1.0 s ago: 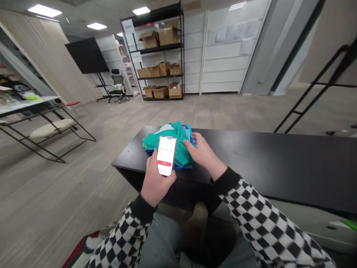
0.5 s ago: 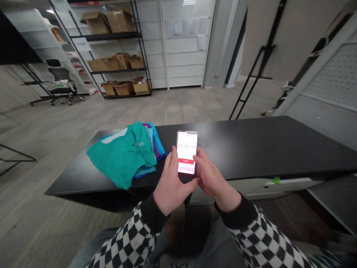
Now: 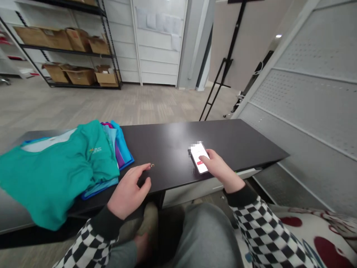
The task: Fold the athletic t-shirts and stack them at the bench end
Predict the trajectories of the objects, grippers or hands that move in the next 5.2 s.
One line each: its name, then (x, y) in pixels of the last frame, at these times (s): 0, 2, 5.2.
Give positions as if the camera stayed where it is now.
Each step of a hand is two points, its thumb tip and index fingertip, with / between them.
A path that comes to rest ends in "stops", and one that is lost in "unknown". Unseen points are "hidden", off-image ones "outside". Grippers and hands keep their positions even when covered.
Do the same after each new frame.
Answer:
pile of colorful t-shirts: (64, 167) hidden (9, 193)
right hand: (201, 157)/(201, 154) (230, 207)/(224, 193) (141, 169)/(136, 170)

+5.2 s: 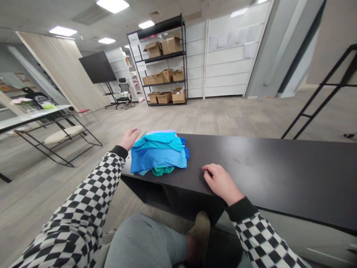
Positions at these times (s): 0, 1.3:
right hand: (206, 171)/(202, 171) (220, 164)/(215, 162)

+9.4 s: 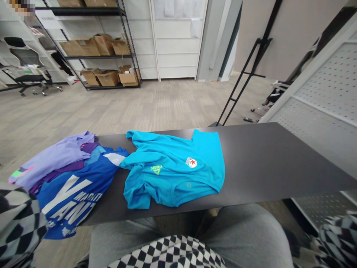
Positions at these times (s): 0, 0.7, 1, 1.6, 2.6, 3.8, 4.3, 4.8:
turquoise t-shirt with white calligraphy: (176, 167) (176, 167) (176, 167) (176, 173) (187, 158) (190, 166) (187, 154) (186, 167)

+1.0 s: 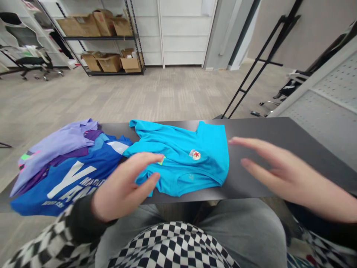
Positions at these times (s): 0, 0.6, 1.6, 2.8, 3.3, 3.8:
turquoise t-shirt with white calligraphy: (180, 158) (179, 164) (192, 150) (192, 158) (191, 146) (189, 159)
left hand: (160, 181)/(170, 169) (152, 185)/(160, 181) (119, 77)/(118, 98) (141, 139)/(143, 134) (144, 141)/(144, 142) (150, 146)/(151, 139)
right hand: (237, 166)/(225, 148) (223, 197)/(215, 188) (319, 93)/(307, 86) (231, 139)/(229, 132) unknown

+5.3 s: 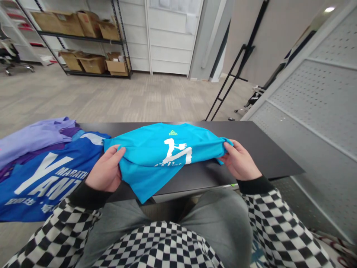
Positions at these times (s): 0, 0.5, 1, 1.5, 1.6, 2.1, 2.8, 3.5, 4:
turquoise t-shirt with white calligraphy: (170, 153) (175, 165) (174, 163) (179, 160) (179, 161) (178, 162) (177, 161) (175, 148) (175, 148)
left hand: (129, 146)/(128, 147) (128, 165)/(125, 158) (143, 146)/(140, 136) (149, 142)/(144, 132) (147, 144)/(142, 134) (166, 134)/(161, 125) (173, 141)/(166, 128) (187, 175)/(190, 155) (188, 170)/(189, 154)
right hand: (223, 142)/(223, 143) (222, 160)/(221, 154) (206, 145)/(207, 137) (213, 141)/(213, 133) (213, 140)/(213, 132) (192, 135)/(194, 126) (185, 136)/(187, 124) (178, 126)/(170, 129) (177, 111)/(170, 118)

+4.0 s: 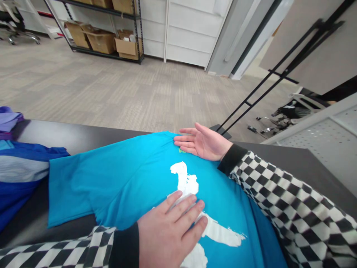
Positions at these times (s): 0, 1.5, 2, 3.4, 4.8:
turquoise t-shirt with white calligraphy: (178, 199) (178, 199) (178, 199) (178, 199) (166, 201)
left hand: outside/(208, 219) outside/(208, 221) outside/(210, 211) (169, 167)/(168, 143) (160, 162)/(160, 138)
right hand: (193, 122)/(179, 131) (189, 182)/(178, 157) (183, 181)/(177, 150) (205, 166)/(201, 142) (264, 169)/(267, 157)

